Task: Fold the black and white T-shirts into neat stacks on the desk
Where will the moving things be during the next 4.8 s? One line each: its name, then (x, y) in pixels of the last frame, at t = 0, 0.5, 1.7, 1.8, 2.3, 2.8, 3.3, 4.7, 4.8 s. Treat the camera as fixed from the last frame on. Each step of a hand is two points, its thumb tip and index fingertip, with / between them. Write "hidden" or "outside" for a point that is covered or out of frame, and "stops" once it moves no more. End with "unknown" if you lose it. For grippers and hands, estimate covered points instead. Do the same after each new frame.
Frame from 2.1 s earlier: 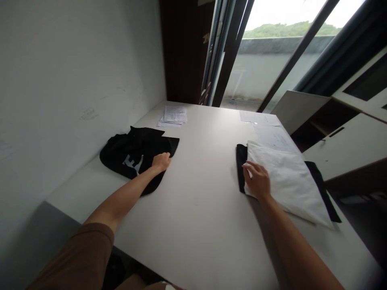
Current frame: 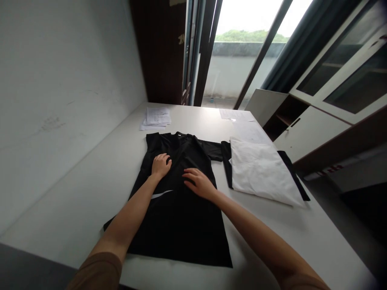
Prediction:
black Nike T-shirt: (177, 193) (169, 190) (159, 184) (160, 184) (160, 185) (160, 184) (164, 185) (169, 192) (170, 192)
left hand: (171, 160)/(171, 156) (152, 157)/(149, 150) (136, 140)/(133, 137) (133, 139)/(131, 137) (135, 147)/(131, 146) (141, 130)/(139, 127) (169, 138)/(167, 137) (116, 205)/(114, 205) (116, 208)/(117, 209)
right hand: (185, 183)/(182, 177) (189, 155)/(192, 148) (185, 157)/(184, 150) (185, 157)/(184, 149) (188, 158)/(185, 158) (172, 170)/(168, 161) (173, 170)/(169, 161) (167, 146)/(165, 142) (167, 146)/(166, 140)

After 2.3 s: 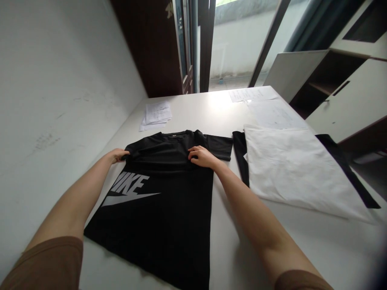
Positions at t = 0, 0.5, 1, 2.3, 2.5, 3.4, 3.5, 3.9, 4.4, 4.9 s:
black Nike T-shirt: (164, 192) (163, 191) (166, 193) (174, 199) (175, 199) (180, 201) (180, 201) (182, 202) (186, 202) (189, 197)
left hand: (133, 153)/(129, 153) (136, 134)/(134, 130) (167, 139)/(164, 137) (114, 222)/(113, 222) (113, 226)/(115, 226) (124, 227)/(126, 232) (119, 225)/(121, 229) (133, 231)/(134, 239) (172, 243)/(176, 233) (176, 216)/(174, 197)
right hand: (190, 160)/(188, 160) (172, 176)/(167, 166) (173, 176)/(168, 166) (166, 148)/(165, 143) (167, 147)/(166, 140) (174, 143)/(173, 135) (171, 142)/(172, 133) (164, 137)/(162, 129) (170, 135)/(168, 131) (179, 133)/(180, 127)

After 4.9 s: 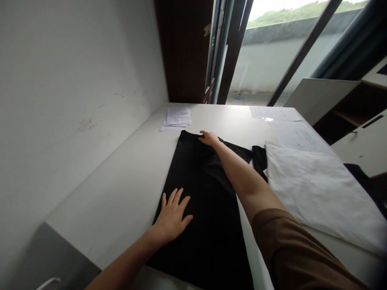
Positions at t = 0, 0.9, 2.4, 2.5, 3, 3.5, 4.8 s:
black Nike T-shirt: (200, 201) (197, 195) (191, 195) (188, 195) (182, 188) stops
left hand: (191, 215)/(191, 197) (195, 169)/(191, 158) (222, 172)/(215, 173) (216, 179)/(213, 180) (190, 194)/(191, 193) (177, 232)/(177, 231) (178, 202)/(179, 195)
right hand: (199, 138)/(200, 132) (225, 144)/(227, 140) (198, 124)/(203, 126) (196, 124)/(201, 126) (194, 126)/(198, 127) (189, 128)/(193, 129) (190, 148)/(191, 141)

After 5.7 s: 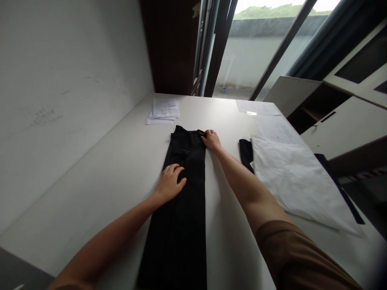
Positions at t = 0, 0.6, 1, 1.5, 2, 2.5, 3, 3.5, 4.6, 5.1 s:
black Nike T-shirt: (181, 192) (184, 181) (183, 183) (183, 183) (183, 183) (183, 183) (180, 184) stops
left hand: (185, 178)/(185, 169) (179, 132)/(182, 130) (174, 131)/(175, 130) (172, 127)/(175, 127) (177, 128)/(178, 128) (178, 127)/(179, 123) (187, 141)/(182, 132) (192, 166)/(192, 153) (141, 230)/(158, 221) (156, 231)/(168, 226)
right hand: (201, 137)/(203, 132) (207, 133)/(206, 134) (204, 132)/(204, 135) (203, 131)/(205, 133) (205, 132)/(204, 132) (202, 132)/(203, 128) (193, 141)/(194, 133) (199, 132)/(202, 126) (195, 235)/(184, 227) (194, 235)/(181, 215)

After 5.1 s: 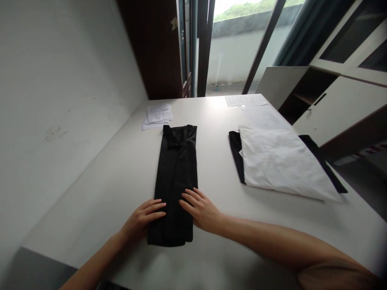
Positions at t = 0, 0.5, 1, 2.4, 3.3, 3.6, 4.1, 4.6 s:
black Nike T-shirt: (177, 179) (177, 178) (179, 178) (183, 167) (180, 166) (180, 169) (181, 171) (196, 168)
left hand: (157, 219)/(167, 215) (166, 205)/(176, 195) (167, 213)/(180, 209) (169, 140)/(172, 143) (171, 152)/(161, 145) (171, 150)/(163, 144) (173, 153)/(176, 153) (188, 150)/(185, 139)
right hand: (190, 220)/(177, 204) (193, 208)/(185, 204) (195, 224)/(182, 219) (192, 141)/(193, 141) (192, 151)/(199, 145) (190, 154)/(193, 148) (195, 155)/(190, 143) (212, 145)/(208, 137)

